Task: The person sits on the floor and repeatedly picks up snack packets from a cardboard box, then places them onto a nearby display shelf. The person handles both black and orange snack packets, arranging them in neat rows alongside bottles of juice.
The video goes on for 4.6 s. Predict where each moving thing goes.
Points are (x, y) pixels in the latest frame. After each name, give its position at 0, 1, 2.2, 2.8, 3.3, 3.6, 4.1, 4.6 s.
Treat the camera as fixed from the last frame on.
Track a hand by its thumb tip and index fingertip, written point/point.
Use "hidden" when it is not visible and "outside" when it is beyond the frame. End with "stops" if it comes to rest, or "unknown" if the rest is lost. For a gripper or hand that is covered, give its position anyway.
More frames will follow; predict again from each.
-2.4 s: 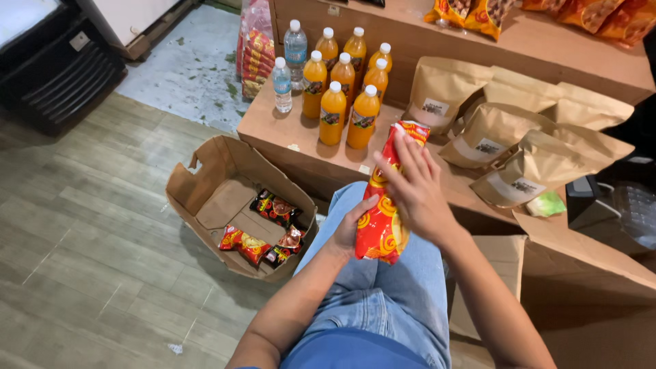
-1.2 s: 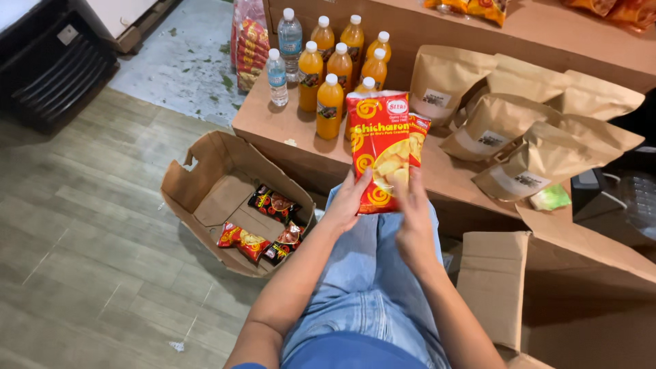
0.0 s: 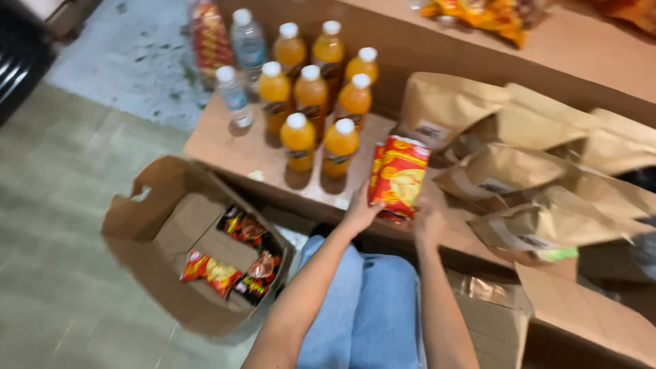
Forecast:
red chicharon snack packet: (211, 272) (207, 277) (231, 260) (279, 304) (332, 289) (359, 288) (357, 291) (346, 283)
small white tissue wad: hidden (267, 234) (212, 220) (251, 225) (317, 232) hidden hidden hidden
left hand: (395, 203)/(375, 174) (222, 285)/(195, 307) (226, 303)/(219, 295) outside/(237, 363) outside/(320, 296) (331, 368)/(336, 290) outside/(344, 320) (317, 309)/(355, 302)
right hand: (420, 202)/(414, 209) (268, 237)/(269, 246) (216, 228)/(210, 217) (282, 296)/(291, 293) (335, 269)/(339, 261) outside (448, 282)/(426, 264) outside

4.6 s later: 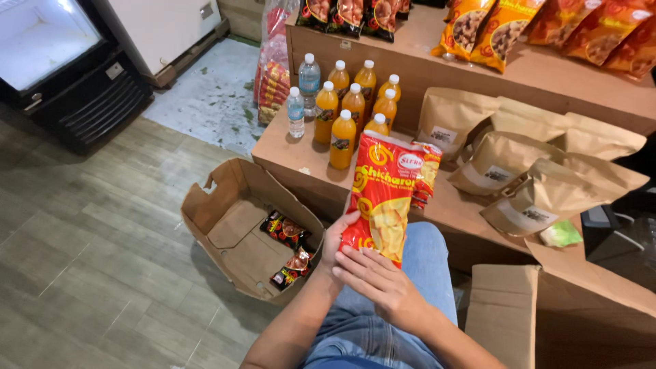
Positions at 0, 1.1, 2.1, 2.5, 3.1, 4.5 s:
red chicharon snack packet: (382, 200) (421, 200) (406, 224) (373, 210) (397, 232) (426, 159)
left hand: (362, 217)/(389, 217) (409, 257)/(385, 180) (386, 221)/(418, 224) (362, 208)/(379, 210) (408, 211)/(387, 193) (426, 169)/(410, 136)
right hand: (367, 292)/(338, 276) (454, 152)/(448, 154) (482, 170)/(467, 131) (389, 246)/(361, 226) (416, 257)/(415, 243) (439, 167)/(437, 174)

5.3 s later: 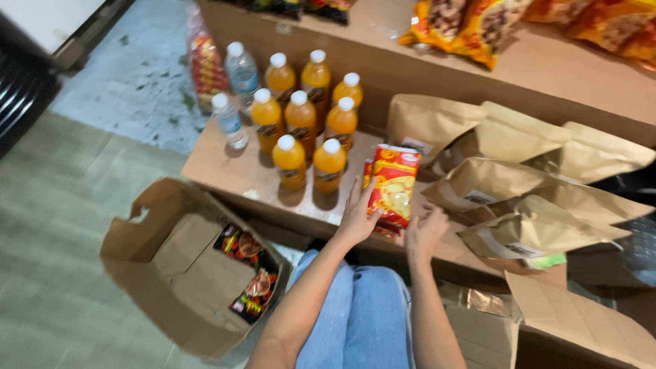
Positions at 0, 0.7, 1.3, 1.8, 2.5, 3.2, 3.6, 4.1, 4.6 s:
black chicharon snack packet: (242, 246) (242, 246) (242, 246) (237, 249) (214, 254) (252, 262) (306, 284) (345, 345) (335, 353)
small white tissue wad: hidden hidden (260, 250) (250, 244) (262, 230) (288, 270) (314, 312) (326, 283) (353, 268)
left hand: (387, 212)/(381, 172) (216, 264)/(209, 254) (242, 266)/(236, 275) (254, 254)/(240, 275) (224, 258)/(219, 264) (277, 309)/(257, 280) outside/(296, 296) outside/(325, 345) outside/(334, 328)
right hand: (416, 216)/(428, 201) (294, 225)/(282, 225) (260, 247)/(261, 259) (250, 240)/(249, 254) (263, 233)/(258, 221) (272, 334)/(267, 338) (320, 318)/(328, 321) (327, 287)/(337, 283) (368, 273)/(368, 261)

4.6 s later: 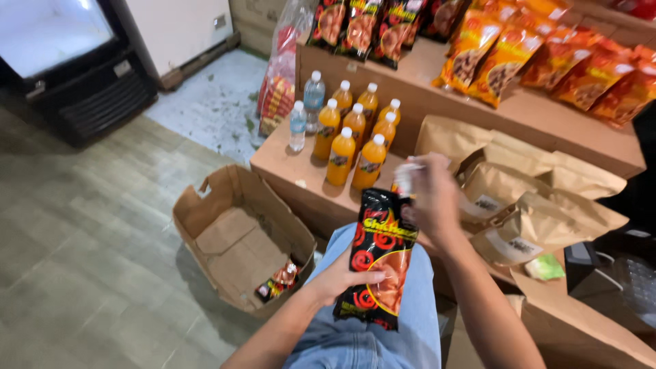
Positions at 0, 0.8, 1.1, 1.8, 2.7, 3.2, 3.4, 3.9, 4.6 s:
black chicharon snack packet: (379, 258) (395, 262) (392, 257) (393, 255) (397, 273) (435, 236) (465, 249) (464, 240) (452, 152)
left hand: (383, 282)/(380, 239) (387, 289)/(398, 256) (380, 273)/(395, 257) (390, 217)/(398, 222) (348, 213)/(376, 226) (421, 278)/(424, 258) (433, 296)/(429, 277) (432, 293)/(436, 252) (401, 171)/(402, 178)
right hand: (414, 181)/(415, 173) (443, 218)/(442, 207) (396, 274)/(399, 261) (392, 281)/(410, 249) (413, 295)/(414, 271) (445, 264)/(450, 260) (462, 272)/(476, 265) (470, 263)/(463, 253) (454, 165)/(459, 165)

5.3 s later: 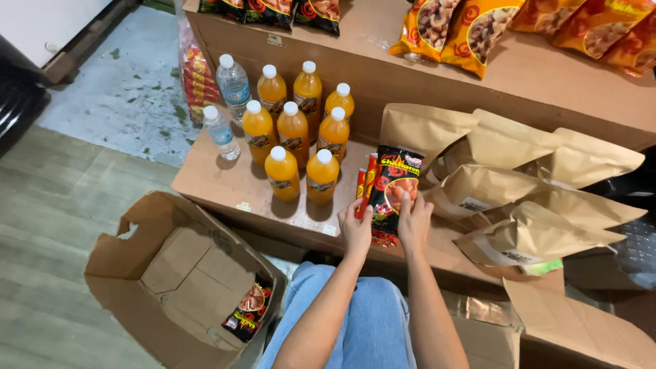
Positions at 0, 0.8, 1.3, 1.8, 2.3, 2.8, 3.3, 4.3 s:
black chicharon snack packet: (393, 189) (426, 204) stops
black chicharon snack packet: (248, 311) (248, 311) (248, 311) (248, 311) (251, 312) (255, 302) (216, 284) (251, 272)
small white tissue wad: hidden hidden (228, 280) (241, 284) (236, 279) (240, 269) (249, 255) (224, 288)
left hand: (375, 205)/(365, 195) (286, 233)/(288, 221) (195, 279)/(203, 276) (225, 331)/(226, 343) (237, 337)/(230, 341) (242, 336)/(243, 335) (218, 285)/(214, 289) (233, 309)/(257, 294)
right hand: (404, 192)/(415, 192) (283, 262)/(271, 248) (231, 286)/(227, 280) (244, 290)/(243, 287) (237, 284)/(233, 278) (239, 274)/(238, 276) (250, 251)/(247, 261) (241, 292)/(214, 250)

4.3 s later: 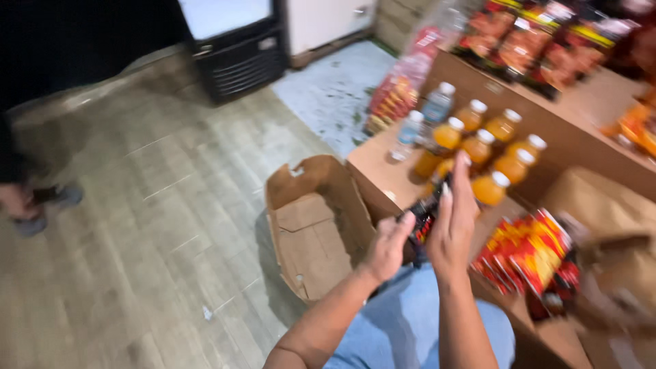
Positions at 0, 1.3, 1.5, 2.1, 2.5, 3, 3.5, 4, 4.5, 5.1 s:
black chicharon snack packet: (425, 213) (522, 238) (523, 271) (497, 234) (499, 246) (516, 278) (513, 270) (580, 253) (512, 265) (485, 301)
small white tissue wad: (445, 191) hidden hidden hidden (523, 277) outside hidden hidden hidden hidden
left hand: (415, 221)/(419, 231) (492, 258)/(507, 244) (507, 277)/(523, 259) (463, 233)/(484, 232) (490, 266)/(489, 221) (503, 325)/(509, 285) (511, 288)/(517, 266) (534, 334)/(537, 281) (511, 252)/(511, 244) (505, 262)/(513, 258)
right hand: (452, 199)/(459, 164) (485, 304)/(480, 264) (527, 262)/(519, 221) (462, 324)/(444, 282) (498, 292)/(501, 254) outside (578, 308)/(570, 265) (590, 300)/(582, 294) (512, 302)/(541, 292) (509, 348)/(525, 309)

